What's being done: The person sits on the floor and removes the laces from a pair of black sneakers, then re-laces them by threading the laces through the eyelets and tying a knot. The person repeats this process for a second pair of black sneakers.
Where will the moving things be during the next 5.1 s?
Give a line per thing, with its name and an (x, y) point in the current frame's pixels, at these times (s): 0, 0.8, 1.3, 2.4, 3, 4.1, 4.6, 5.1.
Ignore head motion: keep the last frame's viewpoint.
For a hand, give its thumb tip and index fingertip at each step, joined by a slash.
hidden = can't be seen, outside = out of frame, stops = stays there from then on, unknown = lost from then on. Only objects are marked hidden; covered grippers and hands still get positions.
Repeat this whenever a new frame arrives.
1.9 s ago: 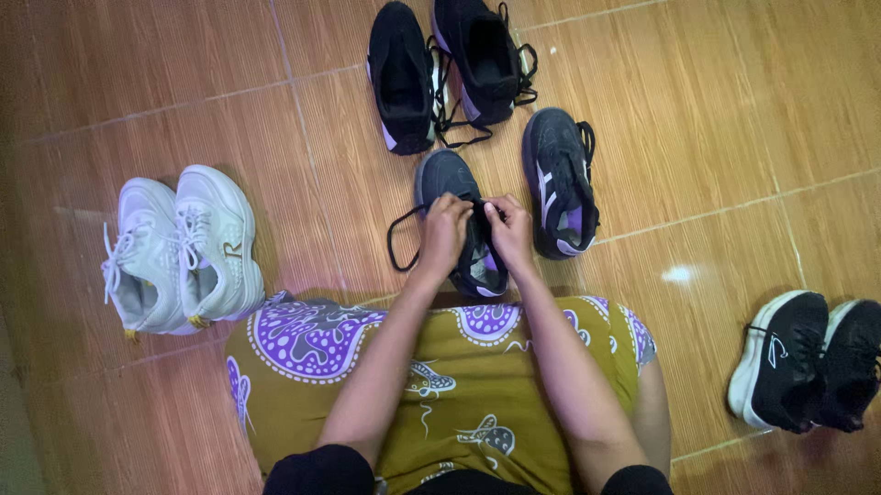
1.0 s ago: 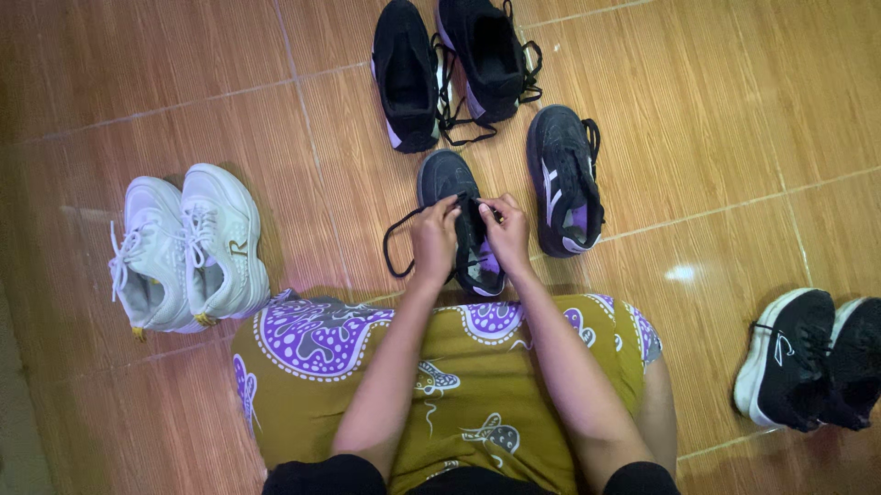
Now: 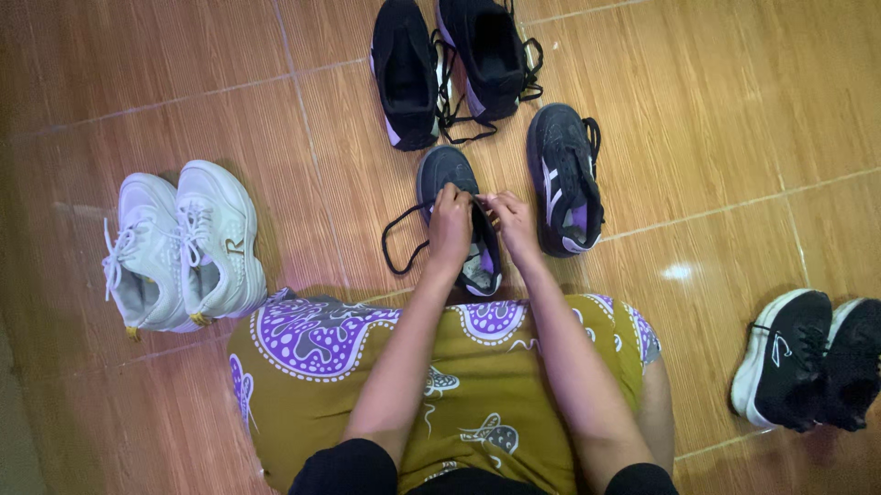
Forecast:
black shoelace: (417, 209) (509, 196) (609, 224) (494, 204) (495, 201) (440, 196) (394, 215) (425, 221)
left hand: (469, 203)/(469, 198) (466, 220)/(422, 191) (457, 213)/(420, 192) (472, 236)/(447, 212) (467, 229)/(457, 213) (456, 215)/(458, 213) (217, 216)/(237, 209) (261, 216)/(249, 216)
right hand: (489, 200)/(477, 201) (660, 164)/(647, 173) outside (697, 217)/(703, 214) (625, 234)/(623, 226) (466, 218)/(470, 211) (493, 234)/(507, 229) (488, 233)/(499, 218)

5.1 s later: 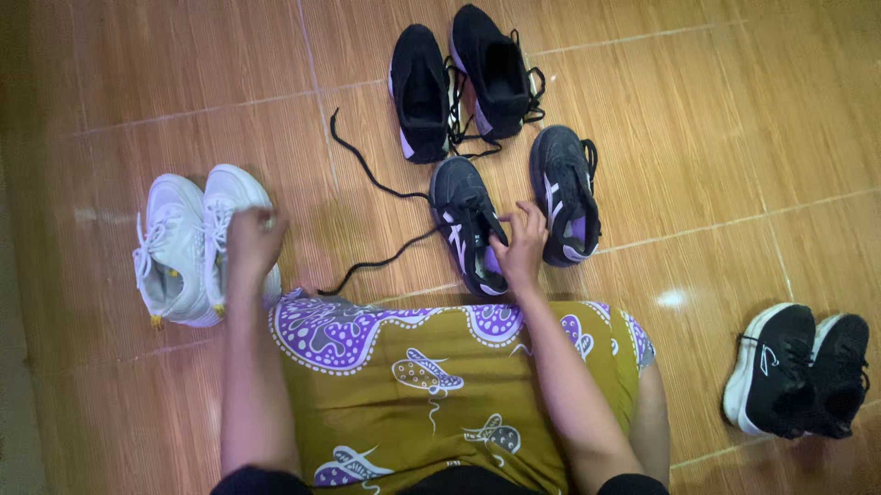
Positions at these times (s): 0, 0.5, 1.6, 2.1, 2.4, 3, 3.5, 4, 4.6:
black shoelace: (434, 223) (424, 211) (431, 231) (428, 233) (428, 235) (527, 213) (481, 211) (459, 219) (460, 219)
left hand: (283, 214)/(272, 214) (348, 135)/(343, 128) (486, 215)/(483, 214) (486, 218)/(483, 212) (487, 221)/(483, 214) (464, 234)/(449, 223) (483, 236)/(475, 224) (472, 229)/(472, 226) (468, 229)/(471, 226)
right hand: (492, 235)/(503, 220) (488, 226)/(494, 209) (495, 213)/(495, 216) (496, 214)/(490, 212) (491, 218)/(491, 218) (794, 214)/(787, 220) (570, 204)/(566, 202) (489, 226)/(492, 219) (484, 227)/(488, 220)

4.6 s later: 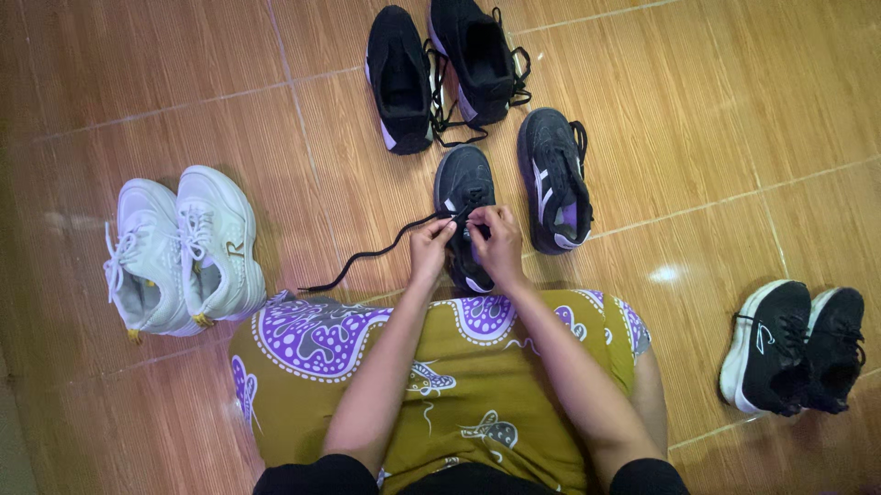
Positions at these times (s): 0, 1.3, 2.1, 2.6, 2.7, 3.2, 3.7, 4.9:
black shoelace: (446, 214) (396, 251) (439, 233) (445, 230) (437, 219) (421, 203) (437, 229) (396, 192)
left hand: (454, 225)/(457, 221) (227, 250)/(236, 251) (438, 225)/(428, 227) (419, 210)/(421, 214) (389, 196)/(398, 194) (465, 234)/(453, 227) (437, 231)/(449, 240) (206, 76)/(236, 53)
right hand: (470, 225)/(474, 218) (497, 239)/(513, 233) (739, 310)/(741, 316) (847, 317)/(816, 308) (799, 292)/(785, 285) (503, 238)/(514, 220) (492, 227)/(497, 224) (644, 211)/(640, 212)

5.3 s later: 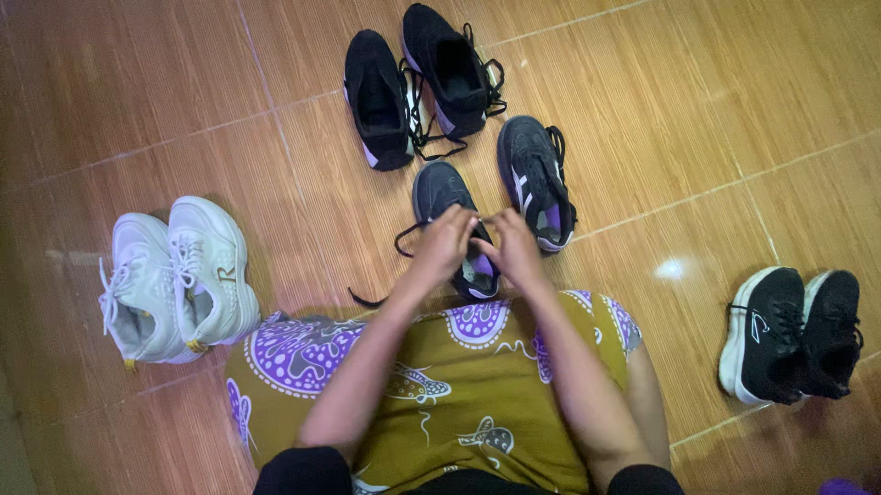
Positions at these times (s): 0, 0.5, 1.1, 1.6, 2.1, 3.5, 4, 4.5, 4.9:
black shoelace: (416, 228) (417, 228) (419, 228) (418, 228) (505, 218) (462, 221) (466, 227) (424, 250) (443, 270)
left hand: (469, 216)/(471, 216) (473, 233)/(471, 229) (474, 223)/(471, 222) (481, 232)/(475, 220) (459, 247)/(430, 225) (456, 235)/(456, 232) (448, 231)/(448, 233) (274, 262)/(297, 261) (410, 300)/(411, 293)
right hand: (485, 239)/(492, 219) (486, 223)/(484, 225) (486, 223)/(482, 225) (489, 220)/(484, 220) (681, 197)/(666, 199) (468, 232)/(470, 228) (493, 243)/(515, 230) (502, 246)/(512, 238) (503, 243)/(514, 232)

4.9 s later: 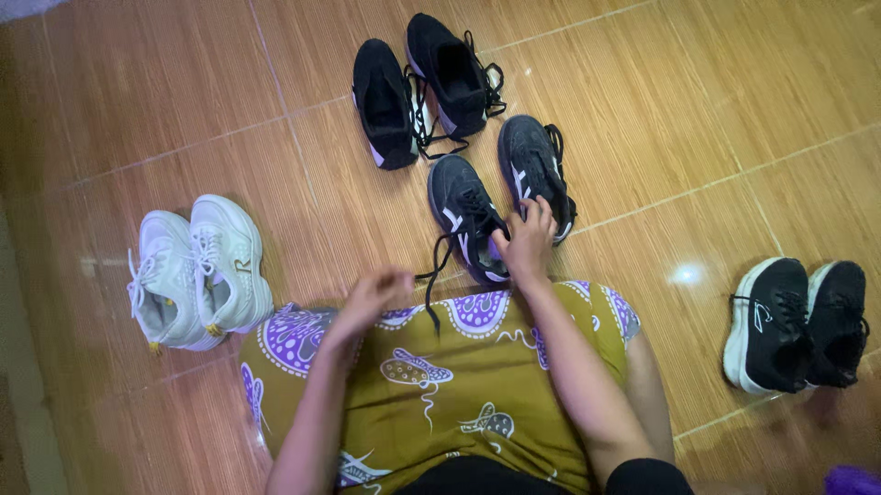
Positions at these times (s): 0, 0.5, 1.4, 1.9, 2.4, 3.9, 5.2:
black sneaker with white stripes: (469, 221) (471, 222) (461, 222) (458, 216) (458, 214) (450, 224) (449, 225)
black shoelace: (440, 256) (442, 258) (438, 230) (434, 229) (441, 228) (467, 222) (456, 222)
left hand: (408, 282)/(410, 278) (459, 233)/(459, 244) (431, 197)/(436, 176) (479, 221)/(474, 213) (481, 224)/(472, 229) (438, 236)/(426, 245) (460, 202)/(453, 218)
right hand: (498, 231)/(509, 220) (495, 226)/(502, 220) (486, 225)/(488, 220) (491, 214)/(488, 217) (490, 213)/(487, 216) (569, 183)/(572, 184) (467, 198)/(467, 192)

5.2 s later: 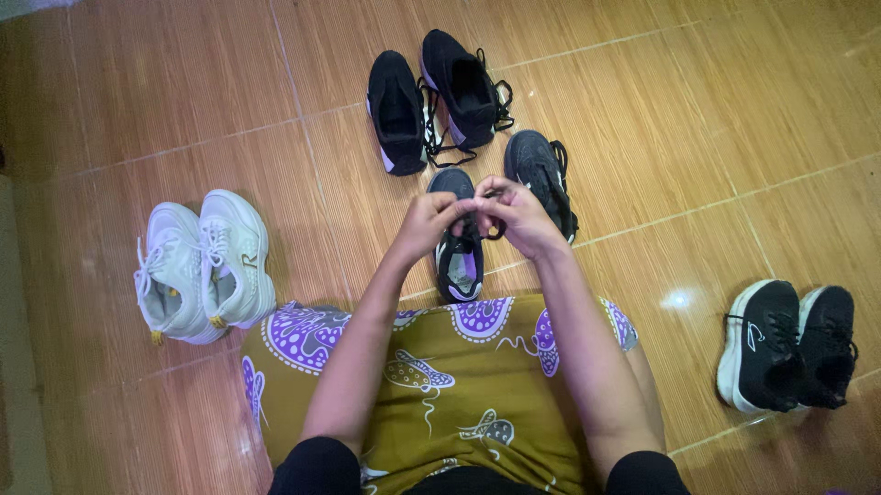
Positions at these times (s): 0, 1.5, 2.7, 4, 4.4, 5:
left hand: (469, 205)/(461, 222) (374, 236)/(363, 215) (441, 204)/(446, 213) (458, 230)/(450, 222) (453, 231)/(450, 222) (464, 255)/(448, 244)
right hand: (477, 201)/(477, 196) (550, 237)/(556, 220) (475, 216)/(469, 208) (460, 221)/(460, 211) (460, 222)/(462, 217) (459, 229)/(466, 240)

